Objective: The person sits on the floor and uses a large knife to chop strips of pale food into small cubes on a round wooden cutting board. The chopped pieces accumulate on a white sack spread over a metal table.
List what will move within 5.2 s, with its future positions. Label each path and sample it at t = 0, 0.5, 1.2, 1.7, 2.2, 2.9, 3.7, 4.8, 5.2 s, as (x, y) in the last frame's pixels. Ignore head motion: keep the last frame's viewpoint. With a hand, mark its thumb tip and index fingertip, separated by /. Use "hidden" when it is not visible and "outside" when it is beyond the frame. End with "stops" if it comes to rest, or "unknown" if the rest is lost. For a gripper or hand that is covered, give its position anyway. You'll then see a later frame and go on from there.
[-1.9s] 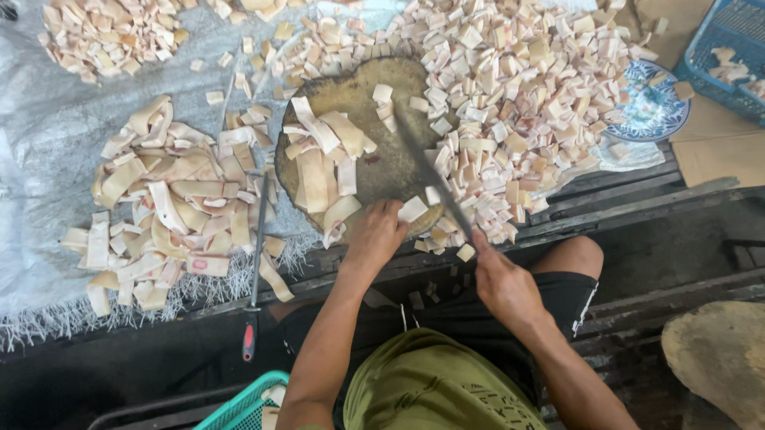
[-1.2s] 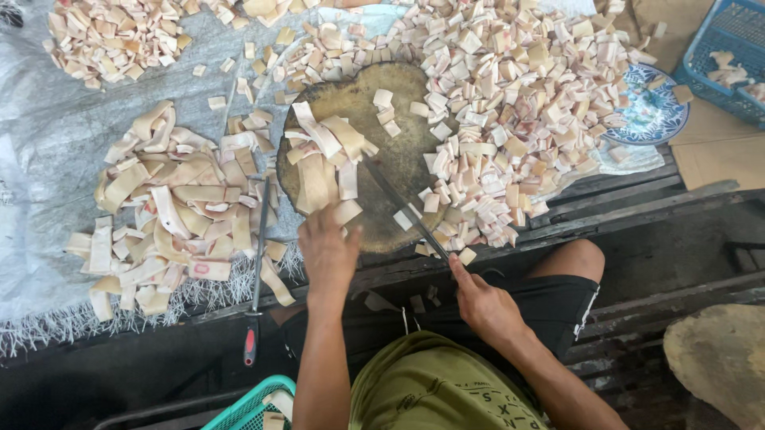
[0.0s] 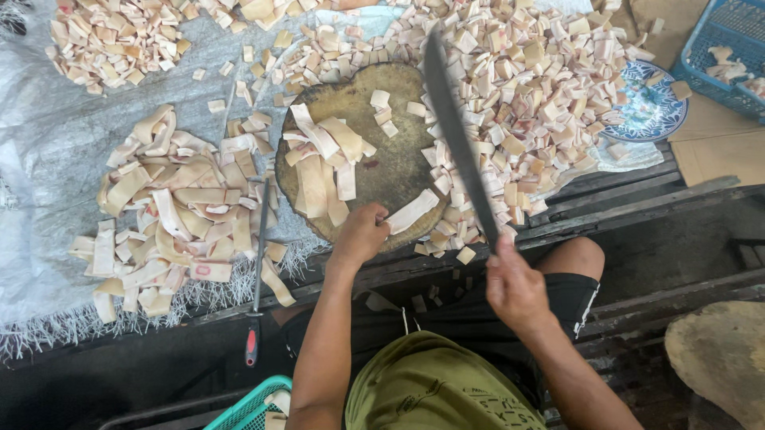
large knife: (463, 149) (423, 206) (446, 171) (426, 223) (461, 150) (475, 164) (450, 196) (440, 177) (423, 198)
pale food strip: (313, 185) (313, 185) (313, 185) (315, 183) (311, 183) (413, 205) (404, 216) stops
left hand: (387, 225)/(383, 214) (390, 223)/(388, 213) (398, 218)/(391, 212) (327, 200)/(300, 185) (315, 193)/(312, 195) (390, 231)/(400, 211) (385, 242)/(379, 220) (398, 235)/(392, 215) (401, 233)/(392, 210)
right hand: (492, 259)/(501, 236) (470, 280)/(462, 246) (486, 281)/(495, 253) (482, 306)/(481, 267) (499, 222)/(499, 188) (509, 262)/(519, 224) (475, 268)/(475, 235) (485, 276)/(488, 244) (473, 285)/(473, 247)

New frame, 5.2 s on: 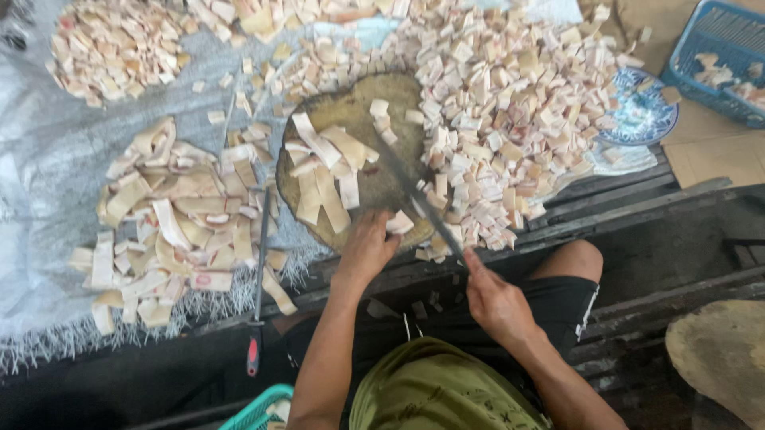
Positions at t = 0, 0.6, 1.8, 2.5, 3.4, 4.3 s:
large knife: (421, 201) (433, 198) (457, 154) (445, 177) (437, 171) (447, 202)
pale food strip: (332, 202) (333, 197) (402, 221) (401, 227) (395, 226) hidden
left hand: (400, 236)/(390, 214) (355, 220)/(319, 198) (373, 254)/(379, 222) (370, 246)/(382, 235) (382, 239)/(382, 234) (359, 197)/(345, 181)
right hand: (472, 286)/(471, 249) (481, 296)/(484, 256) (489, 267)/(491, 237) (489, 274)/(493, 243) (484, 287)/(490, 258) (490, 277)/(489, 241)

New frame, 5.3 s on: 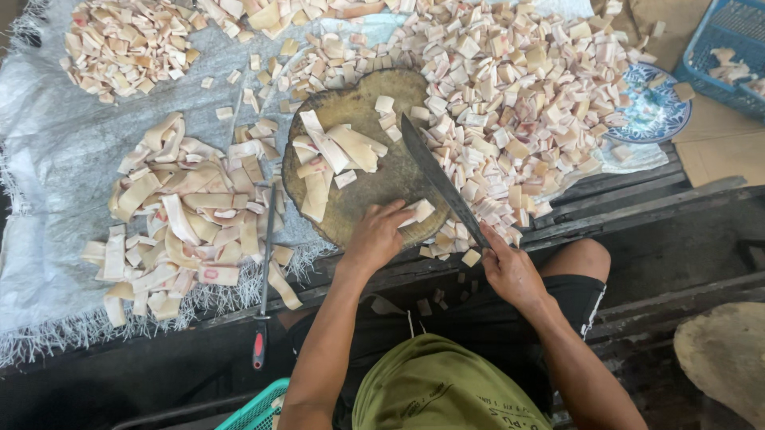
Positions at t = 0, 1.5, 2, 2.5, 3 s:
large knife: (443, 183) (440, 167) (407, 205) (404, 209) (403, 214)
pale food strip: (412, 215) (405, 216) (402, 218) (389, 226) (389, 224)
left hand: (394, 234)/(410, 212) (384, 242)/(382, 222) (387, 242)/(383, 221) (387, 240)/(383, 220) (342, 223)/(328, 205)
right hand: (486, 255)/(484, 222) (482, 272)/(482, 238) (465, 282)/(460, 246) (463, 290)/(453, 252) (462, 293)/(455, 255)

